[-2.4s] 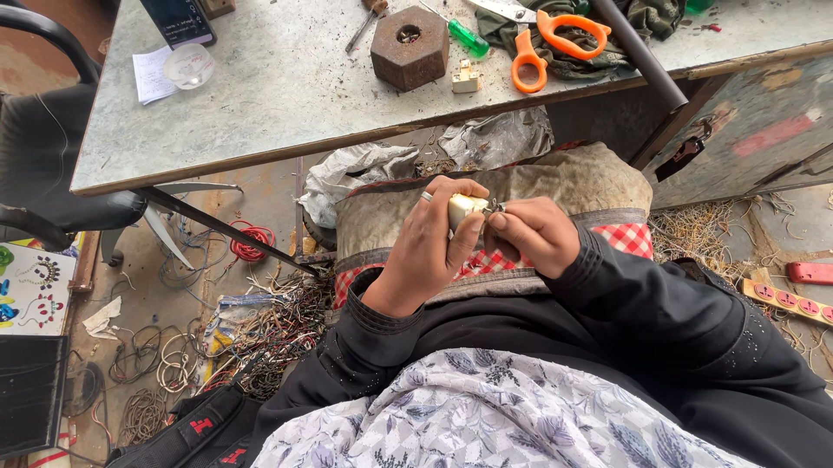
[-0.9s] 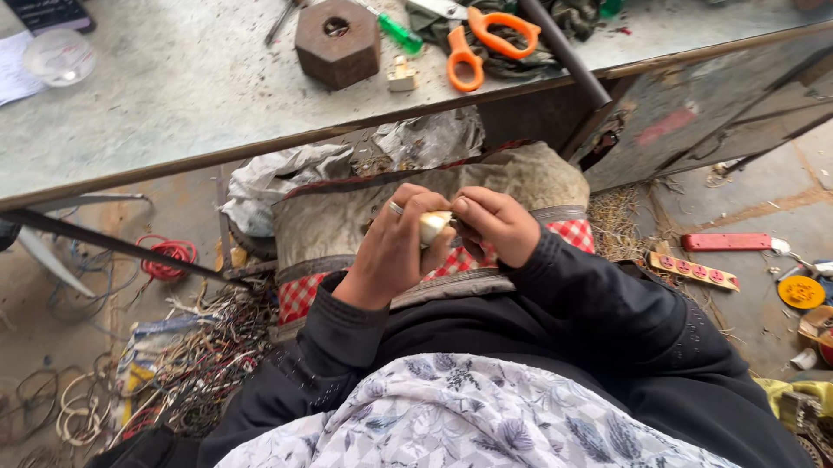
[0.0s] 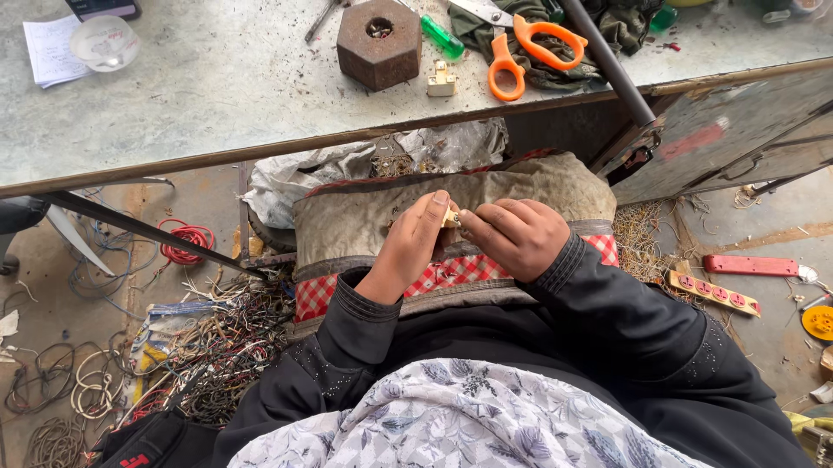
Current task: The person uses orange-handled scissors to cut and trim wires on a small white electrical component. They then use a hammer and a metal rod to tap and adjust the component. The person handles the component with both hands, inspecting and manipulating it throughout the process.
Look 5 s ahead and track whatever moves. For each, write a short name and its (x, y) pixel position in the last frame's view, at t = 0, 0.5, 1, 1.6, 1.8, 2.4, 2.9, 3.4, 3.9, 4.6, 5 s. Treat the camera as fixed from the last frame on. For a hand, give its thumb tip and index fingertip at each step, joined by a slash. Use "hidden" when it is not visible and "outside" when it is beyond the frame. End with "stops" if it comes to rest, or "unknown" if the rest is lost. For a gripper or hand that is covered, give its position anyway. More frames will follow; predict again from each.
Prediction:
small white electrical component with scorched side: (450, 217) (465, 224) (464, 212) (458, 212) (439, 194) (456, 210) (468, 221) (464, 201) (461, 211) (465, 212) (444, 200)
left hand: (438, 195)/(456, 219) (454, 205)/(466, 232) (482, 218)/(473, 192) (479, 226)/(474, 194) (451, 197)/(456, 187) (456, 203)/(465, 213) (485, 229)/(477, 205) (467, 210)/(477, 193) (477, 229)/(468, 196) (487, 233)/(461, 194) (467, 219)/(450, 182)
right hand: (477, 235)/(463, 208) (485, 236)/(480, 210) (489, 207)/(491, 216) (496, 199)/(484, 224) (481, 234)/(484, 186) (481, 221)/(486, 204) (495, 193)/(496, 218) (500, 205)/(503, 200) (493, 220)/(489, 178) (495, 224)/(477, 190) (518, 168)/(510, 119)

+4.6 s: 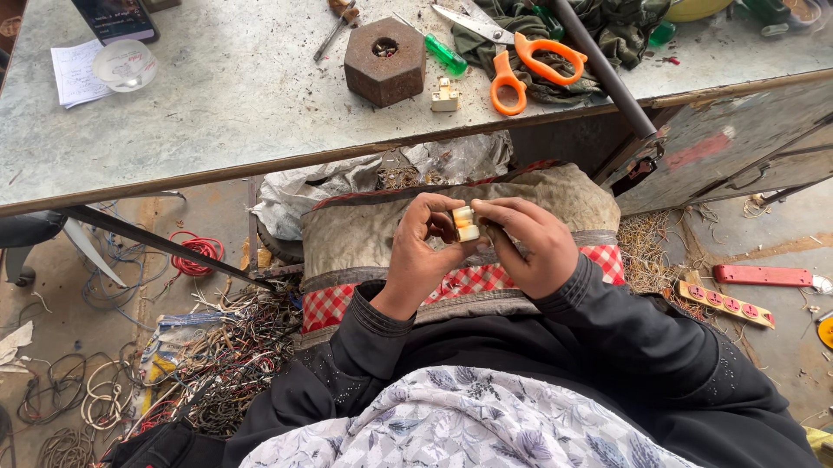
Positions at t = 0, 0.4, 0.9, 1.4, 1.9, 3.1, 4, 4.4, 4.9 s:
small white electrical component with scorched side: (463, 224) (443, 212) (439, 203) (382, 191) (402, 200) (456, 231) (470, 256) (474, 245) (451, 260)
orange-handled scissors: (512, 47) (512, 47) (510, 63) (515, 136) (481, 218) (475, 231) (496, 248) stops
left hand: (485, 243)/(459, 206) (465, 230)/(448, 194) (455, 219)/(446, 183) (351, 190)/(413, 188) (381, 206)/(417, 184) (464, 244)/(465, 226) (499, 264)/(488, 241) (497, 255)/(466, 228) (434, 248)/(466, 242)
right hand: (492, 234)/(474, 202) (514, 181)/(505, 134) (521, 102)/(553, 76) (545, 185)/(544, 160) (497, 264)/(524, 211) (479, 280)/(501, 222) (498, 313)/(505, 246) (511, 304)/(505, 281) (496, 291)/(505, 271)

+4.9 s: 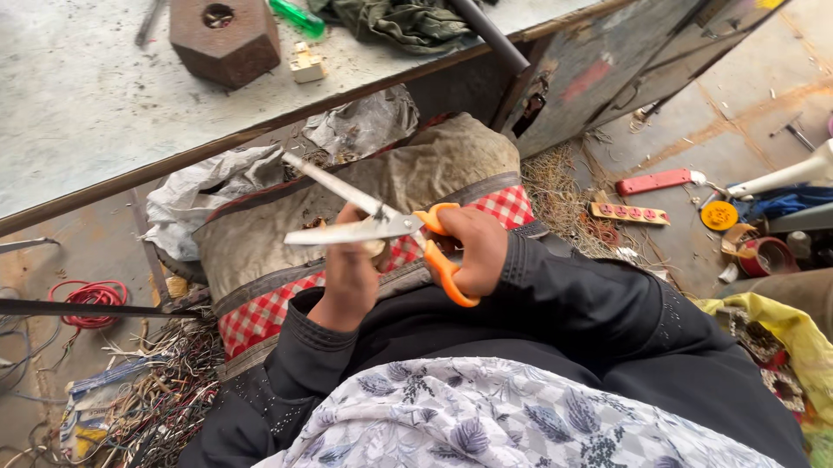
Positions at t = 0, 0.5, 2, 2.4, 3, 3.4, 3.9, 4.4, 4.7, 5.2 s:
small white electrical component with scorched side: (374, 246) (371, 252) (342, 211) (351, 218) (349, 214) (349, 226) (377, 232) (371, 205) (368, 229) (381, 220)
orange-handled scissors: (411, 225) (433, 233) (399, 233) (406, 238) (408, 235) (408, 240) (435, 214) (435, 209) (432, 218) (467, 203)
left hand: (350, 237)/(387, 222) (355, 213)/(412, 247) (359, 233)/(339, 199) (342, 228)/(353, 213) (356, 237)/(359, 200) (370, 224)/(368, 214) (354, 190)/(379, 249) (353, 215)/(370, 189) (327, 232)/(371, 194) (361, 190)/(393, 252)
right hand: (432, 265)/(436, 242) (450, 231)/(462, 210) (415, 271)/(425, 255) (422, 277)/(433, 260) (421, 277)/(436, 257) (420, 264)/(440, 255) (451, 231)/(475, 225) (438, 248)/(461, 235) (433, 247)/(462, 239) (477, 214)/(491, 207)

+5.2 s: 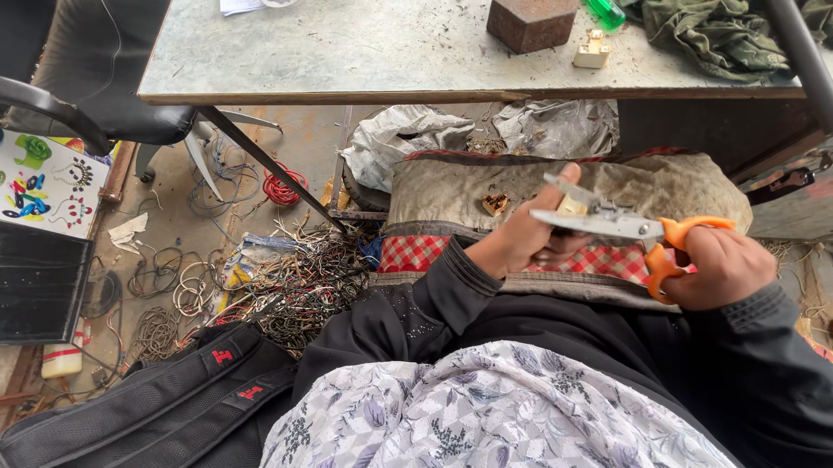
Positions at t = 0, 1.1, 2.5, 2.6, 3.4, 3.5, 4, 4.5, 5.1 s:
small white electrical component with scorched side: (571, 208) (498, 142) (560, 148) (576, 151) (554, 193) stops
orange-handled scissors: (653, 230) (639, 220) outside stops
white paper slip with writing: (239, 5) (239, 5) (239, 5) (239, 5) outside outside outside outside outside
left hand: (566, 172)/(568, 242) (476, 127)/(508, 126) (575, 170)/(569, 116) (581, 185)/(576, 119) outside/(237, 13) outside/(240, 18) outside outside outside
right hand: (661, 245)/(684, 245) (631, 262)/(655, 244) (589, 145)/(588, 125) (601, 142)/(595, 128) (566, 179)/(561, 180) (565, 178)/(560, 180) (561, 180)/(555, 178) stops

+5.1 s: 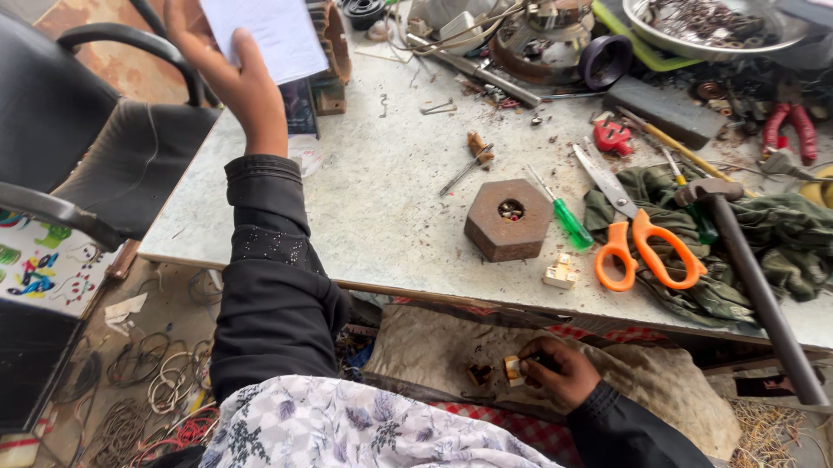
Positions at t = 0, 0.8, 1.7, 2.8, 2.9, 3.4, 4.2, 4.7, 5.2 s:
small white electrical component with scorched side: (514, 371) (512, 358) (504, 342) (487, 380) (484, 381) (464, 400) (436, 440) (483, 467) outside
white paper slip with writing: (264, 35) outside hidden hidden hidden hidden hidden hidden hidden
left hand: (242, 37)/(177, 4) outside (638, 7)/outside (457, 424)/(463, 382) (467, 436)/(474, 385) (467, 441)/(469, 397) (412, 459)/(458, 423) (471, 450)/(499, 445) outside/(511, 432)
right hand: (522, 363)/(519, 355) (523, 349)/(519, 348) (520, 335)/(515, 331) (512, 357)/(512, 354) (514, 361)/(514, 357) (496, 372)/(498, 383) outside/(482, 442) outside outside

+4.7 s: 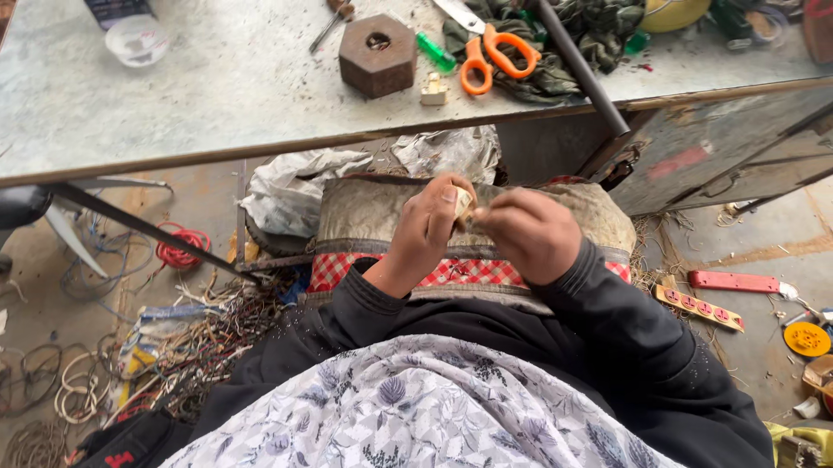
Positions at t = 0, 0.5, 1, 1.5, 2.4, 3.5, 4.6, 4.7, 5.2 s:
small white electrical component with scorched side: (462, 204) (501, 200) (496, 215) (490, 204) (397, 44) (467, 162) (501, 198) stops
left hand: (451, 190)/(469, 198) (469, 216)/(478, 159) (503, 249)/(497, 193) (481, 218)/(492, 187) (396, 59)/(390, 34) (445, 148)/(478, 134) (510, 219)/(517, 152) (510, 220)/(516, 155) (505, 225)/(514, 175)
right hand: (488, 227)/(480, 215) (529, 202)/(528, 194) (519, 210)/(497, 200) (518, 195)/(494, 190) (547, 171)/(533, 166) (531, 191)/(521, 175) (515, 227)/(517, 180) (519, 224)/(518, 192) (526, 219)/(527, 183)

